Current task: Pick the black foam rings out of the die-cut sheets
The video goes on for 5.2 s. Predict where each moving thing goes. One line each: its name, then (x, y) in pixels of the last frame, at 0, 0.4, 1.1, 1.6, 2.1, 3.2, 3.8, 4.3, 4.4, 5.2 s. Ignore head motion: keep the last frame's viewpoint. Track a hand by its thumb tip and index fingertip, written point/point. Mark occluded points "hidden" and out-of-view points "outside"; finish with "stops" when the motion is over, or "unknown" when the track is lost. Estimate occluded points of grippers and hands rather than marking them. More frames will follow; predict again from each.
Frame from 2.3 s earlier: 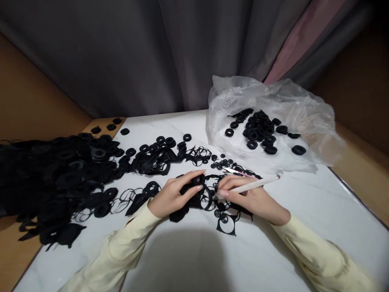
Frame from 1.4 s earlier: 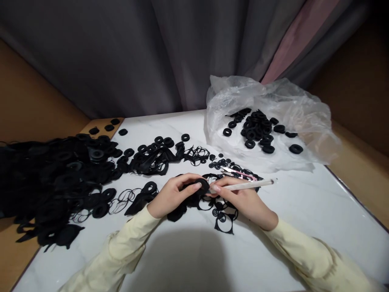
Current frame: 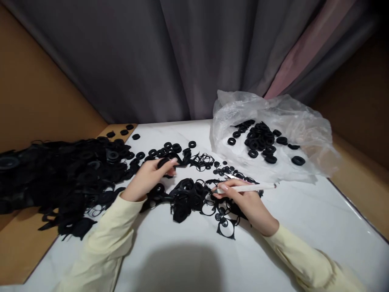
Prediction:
white craft knife: (245, 188) (247, 192) (260, 184) (274, 177) (279, 167) (254, 174) (247, 176) (237, 180) (236, 180) (232, 180)
left hand: (175, 160)/(175, 170) (141, 177)/(129, 178) (131, 166)/(124, 174) (136, 182)/(134, 169) (156, 176)/(153, 163) (209, 196)/(202, 190) (212, 171)/(211, 178) stops
right hand: (223, 184)/(219, 190) (224, 188)/(219, 193) (236, 178)/(231, 183) (248, 173)/(243, 177) (252, 166)/(246, 170) (237, 180)/(243, 189) (226, 175)/(221, 177) (219, 178)/(215, 179) (220, 177)/(215, 179) (218, 179)/(214, 185)

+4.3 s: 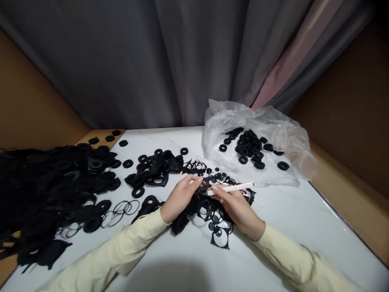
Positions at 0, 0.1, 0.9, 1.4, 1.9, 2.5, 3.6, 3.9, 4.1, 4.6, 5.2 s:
white craft knife: (232, 188) (231, 188) (227, 188) (233, 185) (230, 213) stops
pink utility knife: (244, 192) (244, 192) (244, 192) (244, 192) (242, 192) (240, 191) (245, 197) (219, 193) (216, 193) (212, 195) (212, 196)
right hand: (214, 187)/(210, 188) (215, 186)/(210, 188) (213, 188)/(209, 194) (217, 185)/(211, 190) (242, 194)/(229, 186) (244, 194)/(239, 194) (249, 201)/(241, 192) (230, 200)/(217, 185) (225, 202)/(211, 189) (221, 200)/(210, 189) (219, 201)/(211, 192)

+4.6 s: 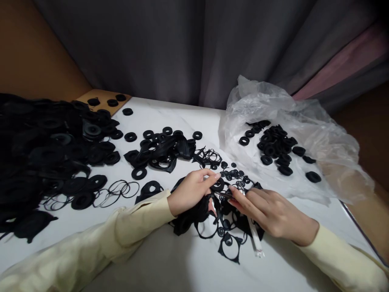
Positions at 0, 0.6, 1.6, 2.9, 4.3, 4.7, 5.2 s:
white craft knife: (252, 226) (252, 226) (252, 226) hidden (303, 186) (285, 213) hidden
pink utility knife: (231, 196) (229, 196) (264, 195) (267, 227) stops
black foam ring: (217, 185) (217, 186) (205, 160) hidden hidden hidden hidden
black die-cut foam sheet: (190, 217) (190, 217) (190, 217) (200, 215) (219, 196) (233, 205) hidden
left hand: (223, 175)/(221, 182) (222, 175)/(220, 183) (206, 164)/(205, 159) (220, 195)/(222, 192) (212, 165)/(227, 173) (228, 187)/(239, 180) (173, 176)/(211, 187)
right hand: (239, 204)/(229, 189) (235, 204)/(228, 192) (262, 205)/(265, 199) (290, 222)/(265, 206) (270, 175)/(260, 184) (250, 194)/(268, 198) unknown

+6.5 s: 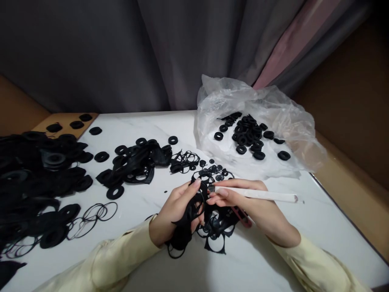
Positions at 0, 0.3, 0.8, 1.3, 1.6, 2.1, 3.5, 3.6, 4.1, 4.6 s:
white craft knife: (257, 194) (257, 201) (262, 218) (245, 243) (239, 243) (248, 248) (243, 241) (244, 241) (248, 243) (242, 227)
black die-cut foam sheet: (190, 217) (190, 218) (193, 217) (197, 218) (197, 220) (196, 221) (194, 218) (192, 218) (192, 218) (188, 224)
left hand: (202, 179)/(207, 195) (203, 179)/(206, 196) (208, 188)/(206, 194) (208, 190)/(203, 200) (210, 193)/(205, 202) (208, 188)/(203, 200) (208, 190)/(208, 184) (207, 191)/(209, 185) (206, 202)/(211, 200) (194, 215)/(213, 222)
right hand: (220, 188)/(213, 186) (219, 192)/(212, 187) (219, 196)/(211, 197) (217, 208)/(207, 190) (218, 209)/(213, 185) (218, 208)/(213, 187) (219, 203)/(210, 192) (220, 202)/(210, 192) (217, 204)/(208, 187) (214, 201)/(203, 194)

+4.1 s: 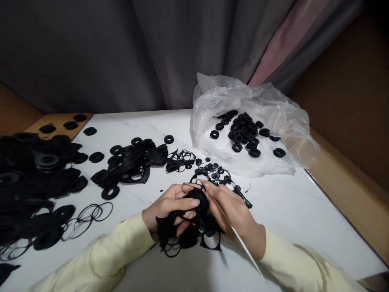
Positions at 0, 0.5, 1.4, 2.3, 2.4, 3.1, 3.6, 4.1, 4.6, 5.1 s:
white craft knife: (240, 240) (235, 225) (227, 189) (245, 183) (248, 182) (227, 182) (203, 144) (239, 177) (244, 182) (263, 192)
black die-cut foam sheet: (185, 217) (182, 222) (188, 214) (187, 211) (185, 209) (161, 197) (162, 205) (168, 210) (165, 208) (169, 189)
left hand: (200, 200)/(205, 199) (187, 213)/(206, 221) (204, 209)/(197, 167) (210, 219)/(194, 158) (205, 206)/(191, 155) (166, 151)/(177, 152) (178, 194)/(188, 170) (166, 189)/(181, 175) (156, 177)/(160, 169) (192, 190)/(201, 198)
right hand: (211, 203)/(201, 186) (208, 200)/(197, 193) (210, 192)/(214, 198) (214, 190)/(219, 200) (215, 189)/(219, 198) (213, 180)/(214, 189) (188, 154)/(188, 158) (208, 176)/(207, 178) (217, 183)/(216, 191) (224, 187)/(218, 187)

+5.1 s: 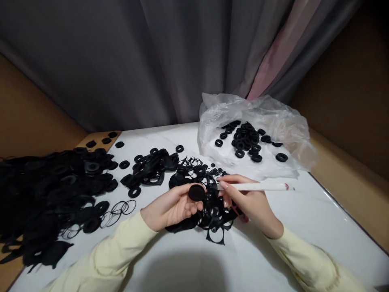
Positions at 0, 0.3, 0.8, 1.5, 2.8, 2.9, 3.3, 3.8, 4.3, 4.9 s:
white craft knife: (254, 187) (253, 194) (242, 201) (236, 209) (237, 235) (237, 235) (242, 234) (250, 212) (253, 187) (241, 204)
round black foam cutout: (196, 193) (204, 187) (205, 191) (207, 193) (206, 194) (206, 194) (208, 193) (203, 192) (200, 193) (206, 198)
left hand: (199, 187)/(205, 193) (200, 180)/(212, 196) (204, 183)/(204, 196) (205, 189)/(209, 196) (205, 190)/(211, 187) (204, 188)/(211, 187) (204, 189)/(212, 189) (199, 186)/(205, 187) (201, 188)/(203, 184) (203, 194)/(206, 185)
right hand: (222, 182)/(218, 184) (220, 188)/(216, 187) (213, 196)/(210, 197) (213, 200)/(207, 203) (213, 205)/(207, 199) (213, 206)/(207, 200) (218, 201)/(211, 190) (227, 188)/(220, 179) (224, 179)/(223, 184) (214, 202)/(213, 211)

